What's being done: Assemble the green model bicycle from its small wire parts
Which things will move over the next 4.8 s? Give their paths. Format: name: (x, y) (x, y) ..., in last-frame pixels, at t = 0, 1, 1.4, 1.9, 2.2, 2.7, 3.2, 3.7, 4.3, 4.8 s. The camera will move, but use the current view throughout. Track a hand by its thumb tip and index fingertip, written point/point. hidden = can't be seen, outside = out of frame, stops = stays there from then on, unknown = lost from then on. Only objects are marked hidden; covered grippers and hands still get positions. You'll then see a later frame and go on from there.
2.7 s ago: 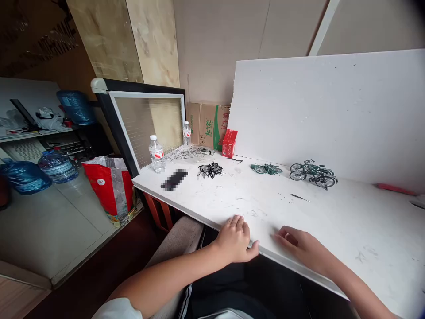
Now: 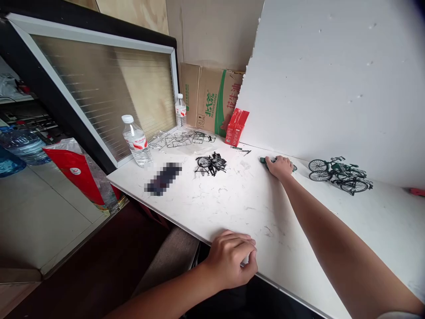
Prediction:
bunch of green model bicycle parts: (280, 164) (279, 168) (278, 172) (277, 174) (275, 180) (278, 191) (278, 207) (276, 209) (274, 213) (271, 216)
small green bicycle part with wire: (262, 160) (261, 164) (259, 169) (258, 173) (256, 178) (257, 190) (255, 207) (256, 208) (257, 209) (253, 212)
left hand: (254, 253)/(257, 251) (253, 260)/(258, 261) (252, 261)/(258, 264) (251, 262)/(256, 265) (251, 263)/(256, 264) (250, 261)/(256, 260) (248, 264)/(256, 265) (249, 265)/(257, 268) stops
right hand: (267, 157)/(276, 158) (265, 159)/(272, 161) (263, 164)/(269, 162) (261, 167)/(265, 166) (260, 172)/(265, 170) (261, 184)/(265, 179) (259, 197)/(264, 192) (267, 194)/(270, 189) (263, 199)/(269, 187) (265, 204)/(263, 197)

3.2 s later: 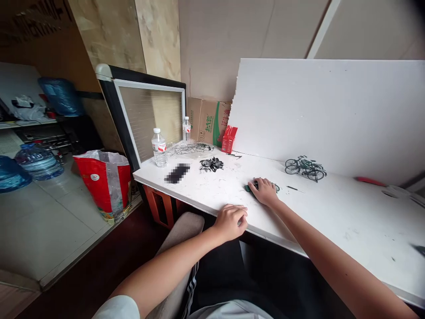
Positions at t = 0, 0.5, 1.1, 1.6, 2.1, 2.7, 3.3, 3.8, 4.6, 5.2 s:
right hand: (250, 182)/(254, 181) (255, 180)/(257, 178) (252, 183)/(256, 176) (254, 186)/(253, 183) (255, 186)/(254, 187) (259, 186)/(259, 181) (271, 179)/(270, 176) (270, 181)/(271, 175) (270, 180)/(268, 183) (275, 178)/(267, 186)

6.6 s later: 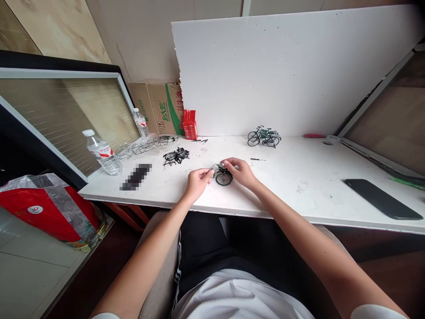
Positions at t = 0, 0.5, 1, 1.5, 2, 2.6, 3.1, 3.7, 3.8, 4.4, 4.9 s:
right hand: (223, 163)/(220, 165) (224, 169)/(221, 173) (229, 163)/(224, 166) (228, 160)/(226, 161) (223, 168)/(222, 164) (222, 169)/(221, 170) (222, 170)/(221, 170) (222, 170)/(220, 169) (221, 171)/(219, 170) (220, 172)/(218, 175) (221, 171)/(218, 174)

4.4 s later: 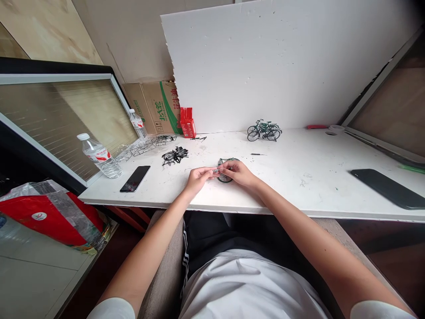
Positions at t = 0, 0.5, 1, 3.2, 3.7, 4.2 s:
right hand: (219, 169)/(218, 172) (220, 169)/(218, 171) (220, 169)/(218, 171) (231, 167)/(226, 167) (231, 170)/(228, 168) (231, 166)/(228, 167)

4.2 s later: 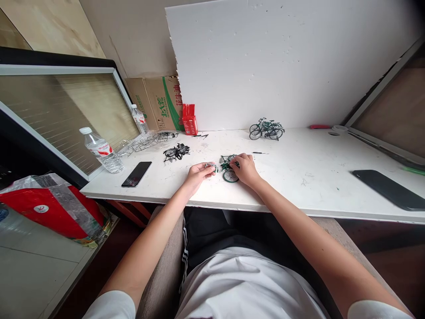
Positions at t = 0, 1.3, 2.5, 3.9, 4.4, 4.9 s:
right hand: (232, 164)/(230, 165) (240, 149)/(238, 155) (233, 154)/(235, 155) (233, 154)/(236, 153) (235, 154)/(235, 152) (237, 151)/(238, 152)

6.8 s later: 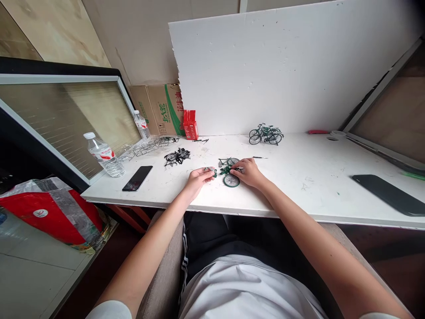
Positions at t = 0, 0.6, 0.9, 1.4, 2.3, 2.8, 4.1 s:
right hand: (231, 170)/(231, 170) (250, 163)/(243, 158) (252, 165)/(244, 162) (247, 168)/(241, 169) (249, 170)/(241, 173) (248, 169)/(243, 173) (250, 160)/(247, 167)

